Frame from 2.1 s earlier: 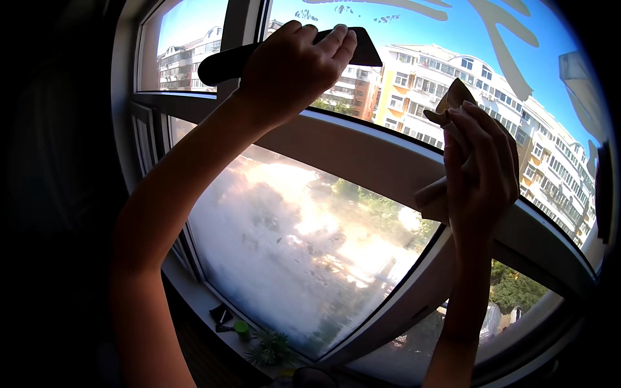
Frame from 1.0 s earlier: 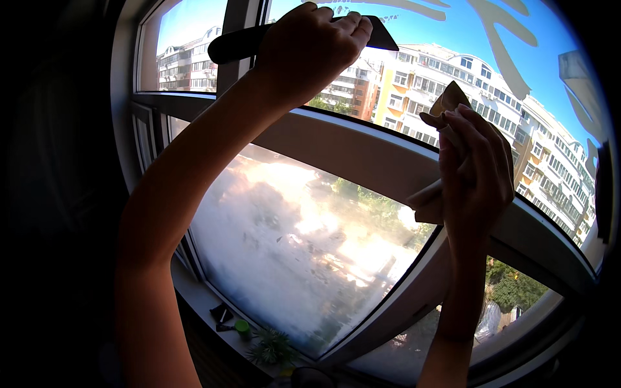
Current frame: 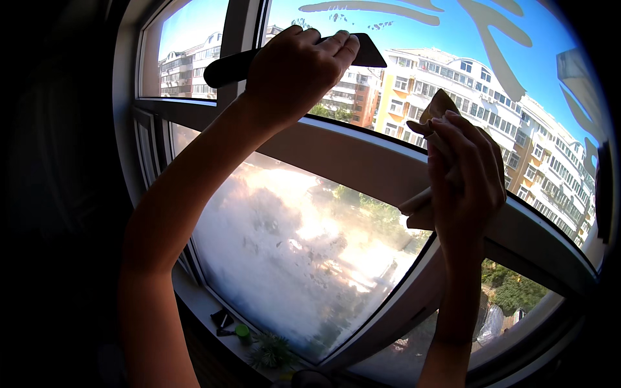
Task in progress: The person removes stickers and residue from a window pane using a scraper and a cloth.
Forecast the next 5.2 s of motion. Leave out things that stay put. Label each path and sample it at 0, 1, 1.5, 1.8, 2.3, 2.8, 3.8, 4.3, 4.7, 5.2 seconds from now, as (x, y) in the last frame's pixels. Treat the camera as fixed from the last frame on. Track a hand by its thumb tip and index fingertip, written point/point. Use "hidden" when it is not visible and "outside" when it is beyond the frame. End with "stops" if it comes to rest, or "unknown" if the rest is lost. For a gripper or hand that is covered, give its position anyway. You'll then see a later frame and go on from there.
black-handled scraper: (294, 58) (301, 38) (316, 61) (301, 83) (314, 69) (307, 93) (393, 117) (402, 93) (400, 109) (404, 93)
crumpled beige cloth: (442, 155) (441, 158) (440, 161) (437, 161) (435, 158) (436, 160) (470, 117) hidden hidden hidden
left hand: (328, 51)/(353, 34) (328, 41)/(353, 23) (334, 59)/(335, 42) (345, 46)/(333, 52) (354, 27)/(351, 38) (346, 45)/(348, 62) (336, 102)/(335, 103) (327, 132)/(326, 126) (327, 132)/(323, 129) (330, 133)/(324, 134)
right hand: (434, 144)/(440, 126) (432, 145)/(438, 128) (432, 149)/(437, 128) (424, 151)/(434, 133) (423, 149)/(431, 130) (433, 152)/(432, 130) (403, 87)/(391, 62) (405, 70)/(387, 44) (404, 75)/(379, 50) (395, 78)/(381, 41)

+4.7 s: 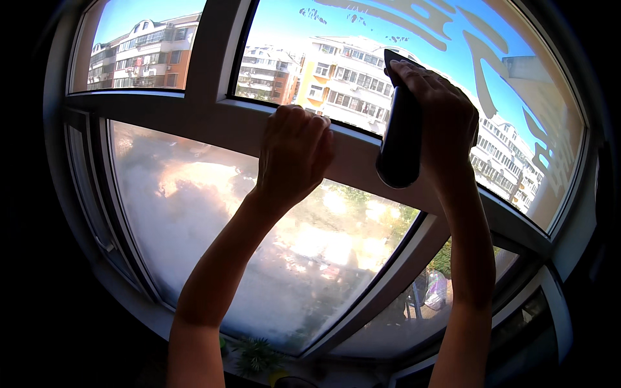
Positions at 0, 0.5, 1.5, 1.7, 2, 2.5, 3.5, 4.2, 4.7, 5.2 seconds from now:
black-handled scraper: (404, 116) (409, 103) (403, 91) (401, 105) (406, 96) (418, 84) (410, 74) (408, 79) (407, 68) (397, 96)
crumpled beige cloth: hidden hidden (391, 107) (389, 117) (392, 113) (404, 103) (398, 92) (394, 95) (392, 89) (381, 110)
right hand: (409, 86)/(394, 60) (399, 86)/(397, 52) (384, 86)/(382, 41) (391, 78)/(377, 51) (376, 99)/(380, 42) (399, 63)/(389, 36) (392, 58)/(379, 34) (389, 71)/(378, 38) (393, 55)/(379, 31) (377, 87)/(370, 40)

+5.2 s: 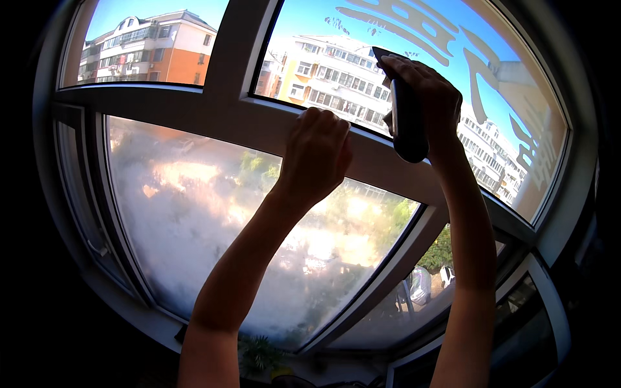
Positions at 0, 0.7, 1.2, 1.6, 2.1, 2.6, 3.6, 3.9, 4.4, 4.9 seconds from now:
black-handled scraper: (406, 103) (411, 68) (410, 67) (403, 93) (395, 66) (400, 73) (406, 88) (401, 95) (396, 79) (378, 124)
crumpled beige cloth: (391, 114) (397, 88) (397, 87) (389, 109) (381, 92) (386, 95) (392, 108) (387, 112) (381, 96) (442, 125)
right hand: (387, 93)/(387, 52) (392, 86)/(392, 33) (387, 78)/(393, 34) (392, 74)/(384, 52) (386, 74)/(382, 29) (387, 82)/(381, 33) (383, 84)/(383, 45) (395, 72)/(384, 51) (395, 66)/(385, 42) (377, 103)/(374, 78)

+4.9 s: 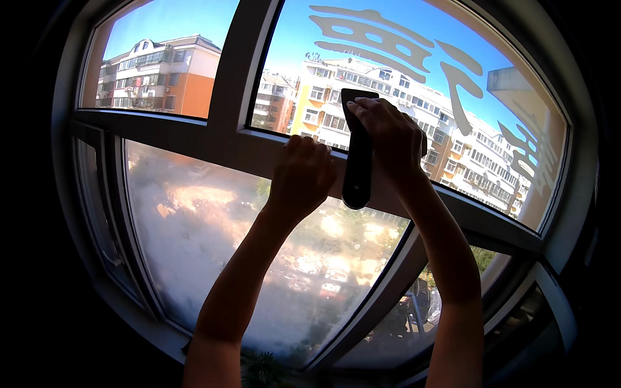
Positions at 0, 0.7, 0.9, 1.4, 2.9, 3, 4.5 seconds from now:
black-handled scraper: (360, 147) (348, 155) (342, 155) (334, 152) (342, 96) (340, 105) (340, 120)
crumpled beige cloth: (421, 142) (399, 157) (409, 187) (417, 179) (413, 151) stops
left hand: (326, 160)/(324, 158) (348, 142)/(365, 106) (340, 132)/(362, 107) (346, 117)/(361, 101) (355, 84)/(371, 72) (355, 86)/(371, 74) (365, 97)/(376, 85)
right hand: (359, 127)/(353, 105) (367, 141)/(362, 119) (388, 166)/(385, 147) (411, 178)/(414, 168) (394, 139)/(399, 132) (394, 140)/(399, 133) (389, 142)/(390, 137)

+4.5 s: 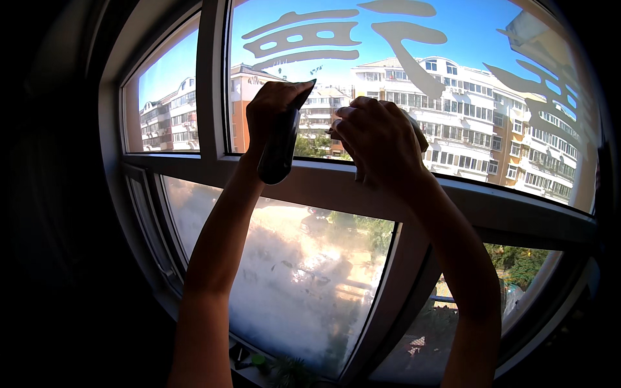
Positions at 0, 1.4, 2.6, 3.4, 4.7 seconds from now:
black-handled scraper: (286, 130) (279, 133) (274, 130) (268, 127) (225, 166)
crumpled beige cloth: (376, 140) (381, 142) (383, 143) (381, 144) (352, 83)
left hand: (307, 99)/(312, 83) (303, 93)/(312, 80) (299, 87)/(308, 76) (300, 92)/(306, 82) (247, 127)/(245, 119)
right hand: (345, 136)/(343, 130) (342, 140)/(343, 132) (342, 146)/(340, 137) (340, 149)/(341, 140) (339, 61)/(336, 56)

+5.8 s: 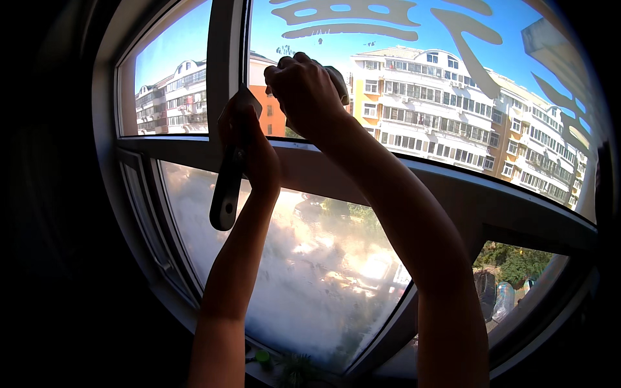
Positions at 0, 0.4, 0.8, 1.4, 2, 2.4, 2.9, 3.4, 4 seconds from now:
black-handled scraper: (235, 157) (247, 149) (320, 120) (326, 108) (320, 105) (321, 100) (329, 123) (329, 104) (323, 105)
crumpled beige cloth: (312, 89) (351, 88) (441, 135) (442, 137) (441, 136) (438, 136) stops
left hand: (249, 110)/(239, 102) (266, 102)/(254, 93) (352, 81)/(359, 65) (359, 68)/(364, 57) (353, 64)/(358, 52) (356, 64)/(360, 51) (361, 70)/(366, 60) (358, 66)/(363, 55) (350, 63)/(359, 52)
right hand: (281, 87)/(281, 85) (332, 76)/(329, 72) (444, 110)/(447, 105) (442, 127)/(446, 119) (438, 129)/(445, 124) (434, 131)/(441, 127) (436, 131)/(441, 127) (438, 126)/(441, 132) (432, 131)/(438, 135)

